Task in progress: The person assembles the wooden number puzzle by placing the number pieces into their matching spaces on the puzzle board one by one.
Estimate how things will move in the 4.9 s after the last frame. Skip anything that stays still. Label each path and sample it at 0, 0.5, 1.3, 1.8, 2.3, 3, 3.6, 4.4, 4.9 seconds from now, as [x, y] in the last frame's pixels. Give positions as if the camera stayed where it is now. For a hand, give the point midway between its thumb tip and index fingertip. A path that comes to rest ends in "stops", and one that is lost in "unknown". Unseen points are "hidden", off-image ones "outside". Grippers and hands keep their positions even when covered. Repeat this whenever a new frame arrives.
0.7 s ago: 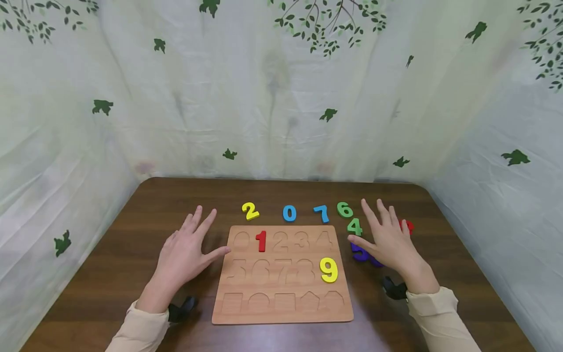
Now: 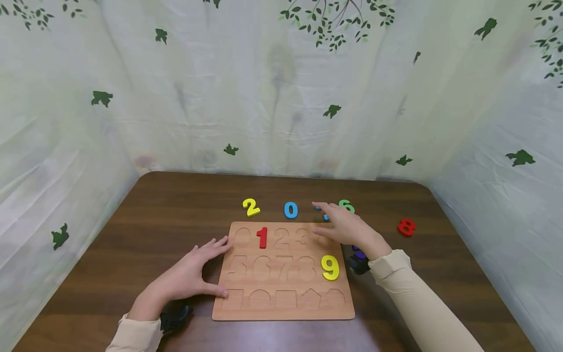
blue number 0 piece: [291, 209] [291, 209] [289, 210] [289, 209] [288, 210] [288, 210] [267, 214] [243, 235] [241, 237]
right hand: [305, 216] [286, 211] [282, 210] [281, 209] [279, 209] [278, 210] [257, 216] [233, 236] [231, 240]

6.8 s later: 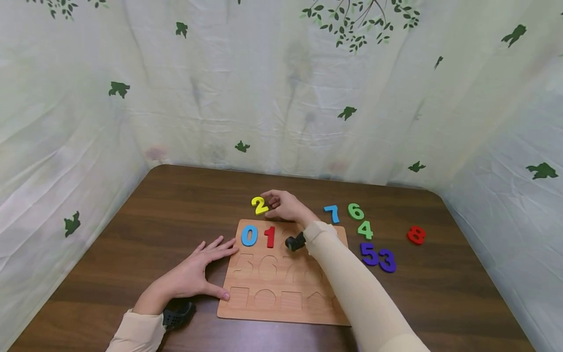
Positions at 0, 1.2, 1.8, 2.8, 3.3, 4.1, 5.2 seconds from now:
yellow number 2 piece: [259, 205] [260, 205] [260, 206] [262, 207] [269, 207] [271, 208] [282, 215]
right hand: [255, 205] [249, 207] [249, 205] [252, 207] [260, 208] [262, 208] [273, 217]

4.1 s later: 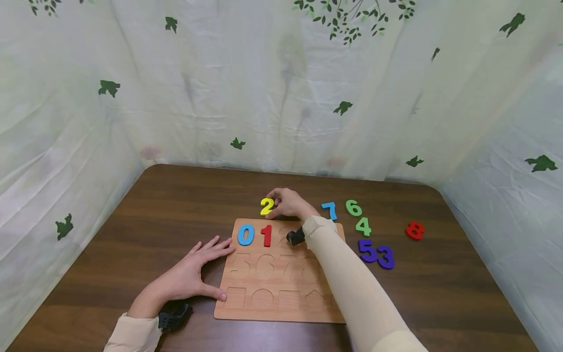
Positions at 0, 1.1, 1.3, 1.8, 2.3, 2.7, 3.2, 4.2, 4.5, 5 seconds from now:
yellow number 2 piece: [267, 206] [278, 213] [280, 218] [284, 231] [287, 236] stops
right hand: [258, 207] [269, 215] [271, 221] [276, 233] [279, 238] [278, 238] [277, 239] [278, 238] [281, 236] [307, 228]

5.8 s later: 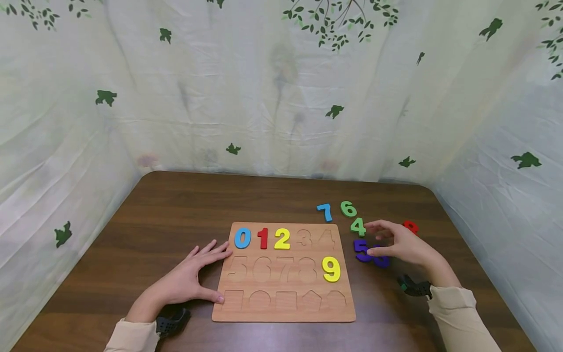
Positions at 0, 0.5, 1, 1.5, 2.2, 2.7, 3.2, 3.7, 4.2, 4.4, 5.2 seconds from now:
purple number 3 piece: [382, 260] [382, 260] [382, 260] [381, 255] [380, 255] [380, 251] [372, 242] [356, 235] [337, 231] [330, 231] [312, 234]
right hand: [357, 238] [368, 244] [369, 249] [369, 254] [369, 255] [369, 250] [361, 242] [345, 237] [327, 232] [320, 232] [301, 235]

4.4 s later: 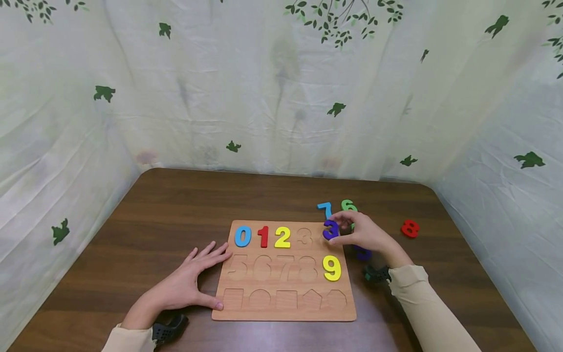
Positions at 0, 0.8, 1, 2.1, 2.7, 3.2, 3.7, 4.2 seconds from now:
purple number 3 piece: [331, 230] [312, 233] [310, 234] [305, 236] stops
right hand: [321, 231] [302, 234] [300, 236] [294, 238] [294, 238] [296, 237] [315, 228] [333, 224]

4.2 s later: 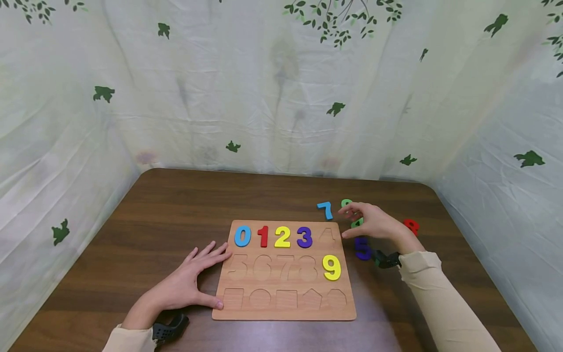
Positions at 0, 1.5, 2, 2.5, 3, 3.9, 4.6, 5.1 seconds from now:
green number 4 piece: [357, 224] [359, 224] [359, 225] [359, 224] [359, 224] [348, 223] [332, 230] [329, 236]
right hand: [332, 224] [351, 223] [351, 225] [351, 225] [350, 224] [341, 224] [324, 231] [320, 236]

